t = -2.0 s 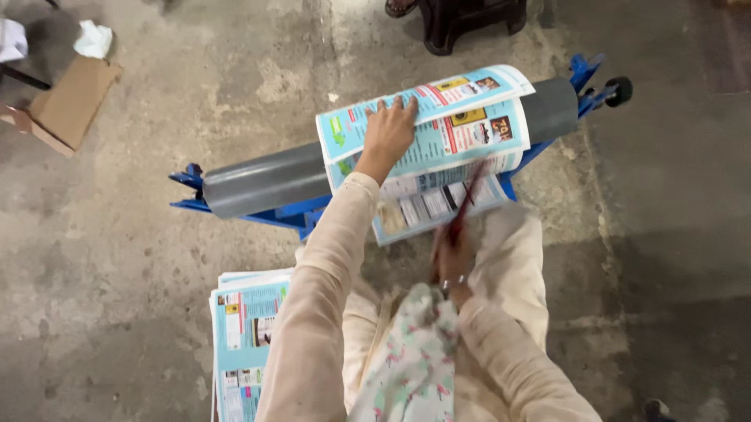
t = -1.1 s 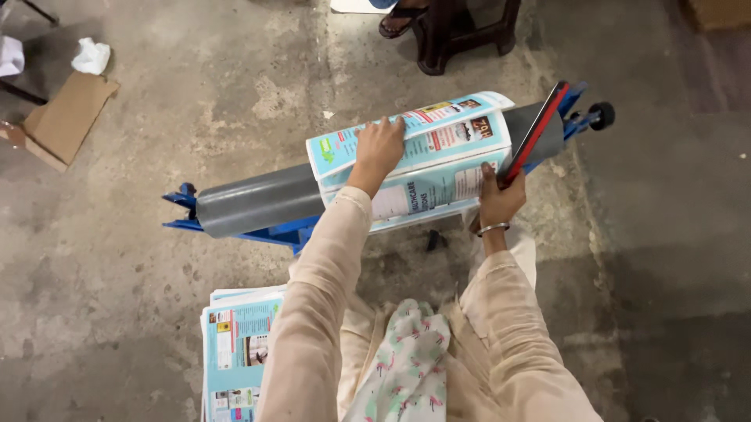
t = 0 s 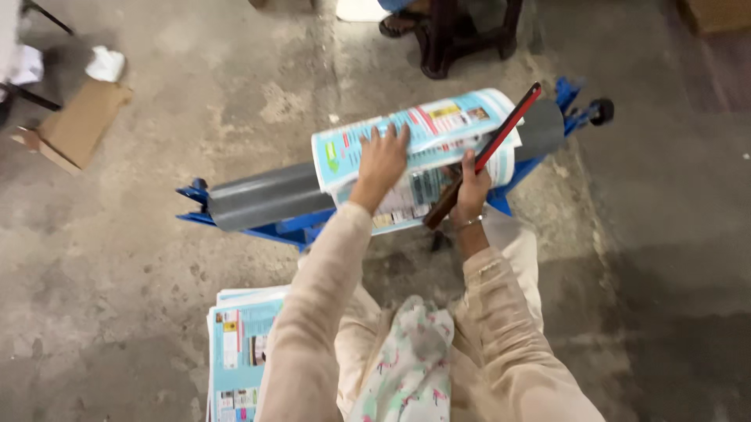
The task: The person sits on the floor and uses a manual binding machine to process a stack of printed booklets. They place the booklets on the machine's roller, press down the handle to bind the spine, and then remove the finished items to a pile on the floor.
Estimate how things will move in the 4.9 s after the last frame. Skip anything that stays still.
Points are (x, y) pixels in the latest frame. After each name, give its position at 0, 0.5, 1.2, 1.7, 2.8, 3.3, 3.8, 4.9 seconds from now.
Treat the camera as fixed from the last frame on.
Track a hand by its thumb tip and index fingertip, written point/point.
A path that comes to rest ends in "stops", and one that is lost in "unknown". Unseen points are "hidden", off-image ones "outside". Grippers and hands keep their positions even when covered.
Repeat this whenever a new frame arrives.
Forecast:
red blade with wooden handle: (483, 157) (498, 132) (502, 178) (402, 252) (497, 183) (495, 183) (460, 231) (514, 172)
bunch of turquoise printed sheets: (415, 131) (424, 138) (408, 113) (412, 116) (418, 128) stops
grey roller wound with printed sheets: (420, 173) (420, 173) (416, 156) (422, 155) (413, 168) (416, 168) (412, 163) (415, 173)
left hand: (400, 148)/(404, 121) (403, 156)/(409, 129) (392, 133)/(393, 111) (395, 128)/(398, 118) (402, 144)/(406, 128) (399, 138)/(400, 118) (398, 134)/(399, 115) (402, 136)/(402, 124)
right hand: (467, 158)/(461, 158) (465, 148)/(474, 144) (499, 185)/(483, 192) (398, 258)/(401, 252) (493, 166)/(495, 171) (483, 190)/(483, 191) (436, 232)/(437, 235) (484, 179)/(508, 178)

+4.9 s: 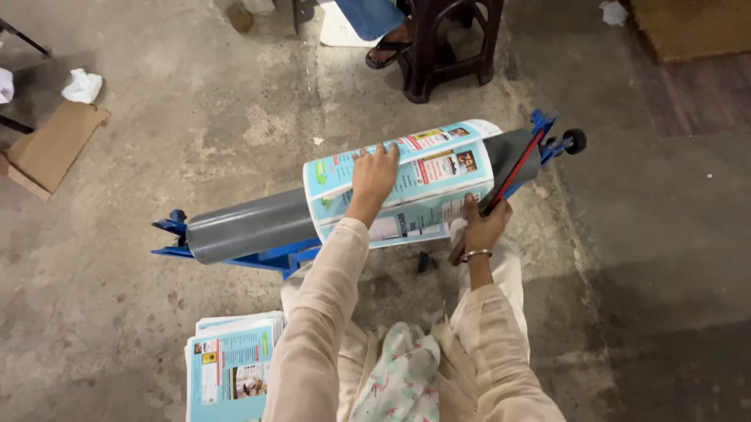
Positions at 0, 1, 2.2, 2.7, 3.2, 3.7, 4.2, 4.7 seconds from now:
red blade with wooden handle: (501, 191) (473, 208) (508, 194) (493, 206) (363, 279) (444, 216) (467, 195) (496, 178)
bunch of turquoise printed sheets: (401, 149) (414, 143) (401, 144) (402, 141) (402, 140) (406, 158) (415, 171) (402, 130)
left hand: (392, 158)/(391, 146) (404, 162)/(403, 143) (390, 149)/(391, 147) (390, 147)/(391, 138) (394, 146)/(394, 142) (397, 169)/(399, 155) (403, 204)/(407, 172) (395, 142)/(396, 141)
right hand: (473, 199)/(496, 197) (461, 213)/(457, 214) (473, 196)/(494, 196) (488, 208)/(483, 204) (371, 280)/(368, 272) (458, 192)/(462, 186) (440, 178)/(458, 173) (468, 183)/(488, 179)

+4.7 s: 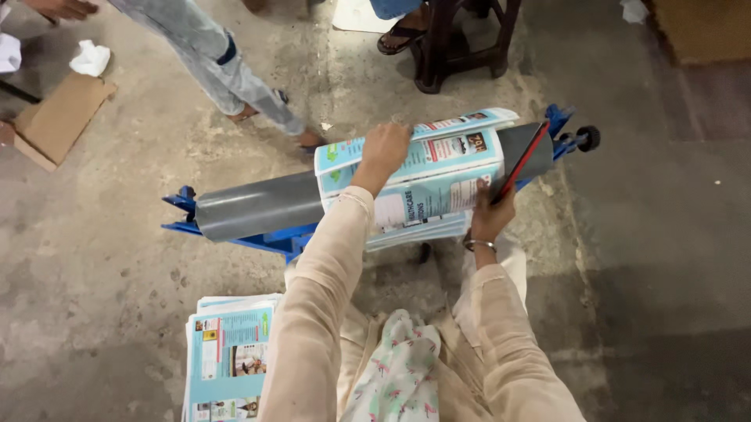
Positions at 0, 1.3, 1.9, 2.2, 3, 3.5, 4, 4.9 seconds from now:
red blade with wooden handle: (509, 184) (459, 209) (459, 242) (505, 266) (623, 327) (626, 288) (647, 288) (589, 257)
bunch of turquoise printed sheets: (417, 131) (412, 154) (427, 188) (473, 247) (473, 283) (492, 280) (487, 308) (439, 300)
grey roller wound with printed sheets: (413, 183) (403, 201) stops
left hand: (409, 143)/(409, 142) (401, 164)/(404, 144) (382, 267)/(371, 204) (313, 232)/(347, 236) (360, 337)/(365, 323) (352, 278)/(356, 255) (319, 322)/(335, 297) (312, 315)/(313, 309)
right hand: (480, 188)/(500, 185) (460, 189)/(455, 190) (464, 205)/(469, 191) (555, 298)/(554, 283) (577, 290)/(579, 286) (590, 289)/(598, 291) (610, 303)/(605, 266) (563, 269)/(590, 269)

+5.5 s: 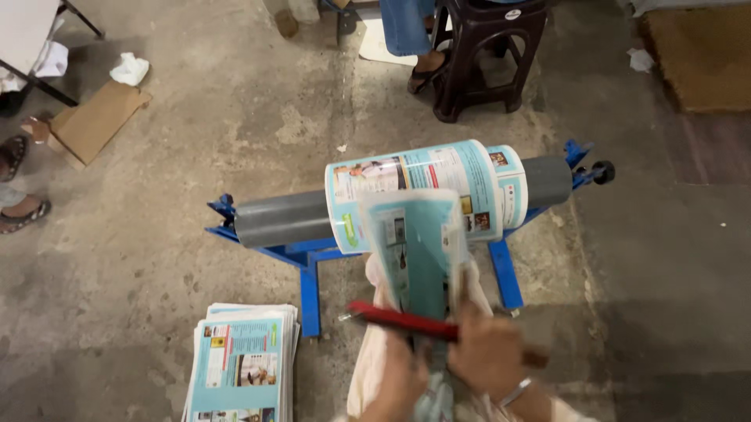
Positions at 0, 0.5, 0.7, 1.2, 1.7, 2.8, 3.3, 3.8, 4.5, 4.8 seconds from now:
red blade with wooden handle: (441, 331) (541, 196) (428, 200) (448, 138) (478, 87) (550, 243) (585, 224) (672, 205) (585, 268) (583, 212)
bunch of turquoise printed sheets: (420, 270) (437, 222) (398, 241) (417, 244) (392, 213) (415, 238) (422, 231) (440, 256) (428, 268) (419, 229)
left hand: (417, 335)/(379, 296) (345, 289)/(312, 257) (360, 280)/(332, 263) (367, 331)/(361, 321) (311, 306)/(303, 301) (327, 199)/(323, 163) (277, 257)/(263, 237) (282, 260)/(220, 224) (307, 306)/(303, 286) (313, 295)/(312, 287)
right hand: (456, 337)/(478, 276) (525, 217)/(538, 163) (435, 194)/(409, 157) (443, 139)/(431, 126) (460, 119)/(451, 97) (513, 257)/(513, 252) (550, 244)/(554, 241) (614, 222)/(629, 191) (556, 263)/(560, 258) (559, 221)/(574, 208)

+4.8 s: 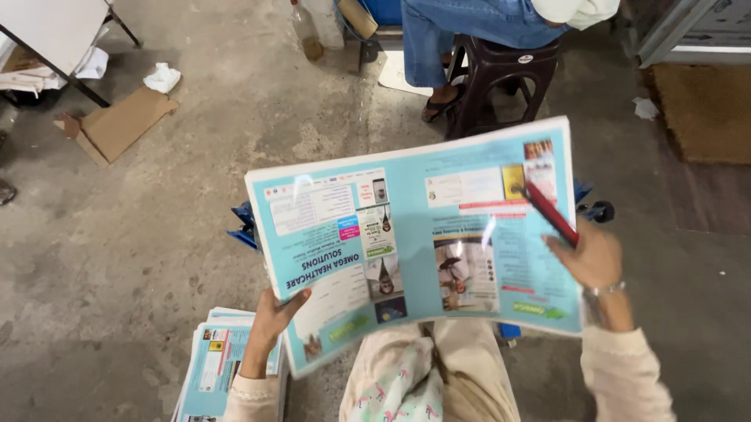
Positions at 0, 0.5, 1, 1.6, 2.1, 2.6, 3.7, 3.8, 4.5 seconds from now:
red blade with wooden handle: (568, 234) (449, 261) (519, 196) (517, 252) (532, 264) (438, 213) (223, 301) (242, 301) (455, 353)
bunch of turquoise printed sheets: (413, 240) (398, 272) (413, 274) (407, 249) (402, 255) (338, 279) (217, 413) (222, 404) (222, 404)
left hand: (306, 295)/(305, 288) (356, 328)/(349, 319) (334, 368)/(320, 348) (359, 227)/(354, 181) (269, 242)/(245, 219) (202, 384)/(192, 381) outside outside (351, 269)/(335, 249)
right hand: (545, 241)/(560, 231) (444, 249)/(424, 206) (512, 200)/(508, 164) (490, 262)/(491, 254) (500, 272)/(508, 267) (418, 229)/(422, 217) (236, 312)/(235, 306) (251, 313)/(251, 308) (454, 361)/(441, 336)

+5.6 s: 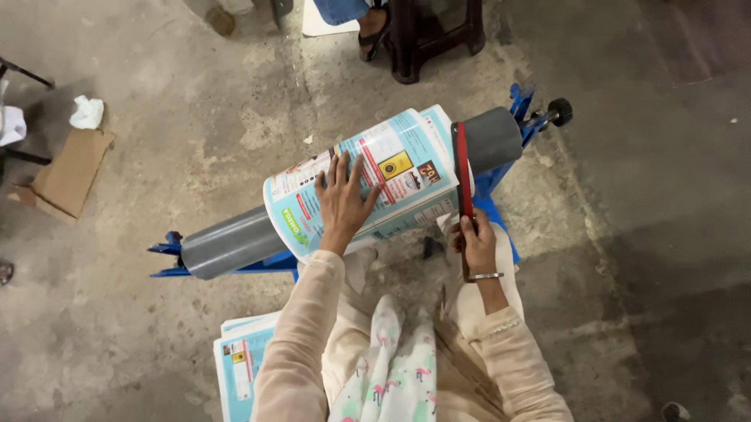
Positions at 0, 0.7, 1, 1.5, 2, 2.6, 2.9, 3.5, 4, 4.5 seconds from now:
red blade with wooden handle: (466, 202) (340, 320) (484, 223) (504, 174) (494, 186) (374, 288) (484, 171) (451, 156) (482, 168) (420, 218)
bunch of turquoise printed sheets: (361, 188) (375, 166) (369, 163) (360, 135) (362, 158) (382, 143) (385, 149) (383, 152) (365, 129) (371, 149)
grey roller wound with printed sheets: (387, 202) (389, 172) (389, 172) (393, 181) stops
left hand: (382, 183)/(360, 154) (404, 195)/(377, 132) (378, 218)/(379, 163) (359, 137)/(352, 133) (370, 178)/(354, 147) (400, 170)/(371, 131) (392, 173)/(372, 138) (369, 170)/(378, 137) (350, 147)/(355, 128) (368, 173)/(366, 141)
right hand: (466, 215)/(464, 209) (351, 322)/(346, 309) (470, 245)/(473, 231) (469, 198)/(485, 189) (484, 192)/(484, 196) (371, 292)/(374, 278) (465, 185)/(463, 182) (430, 158)/(433, 159) (452, 182)/(473, 171) (418, 199)/(418, 199)

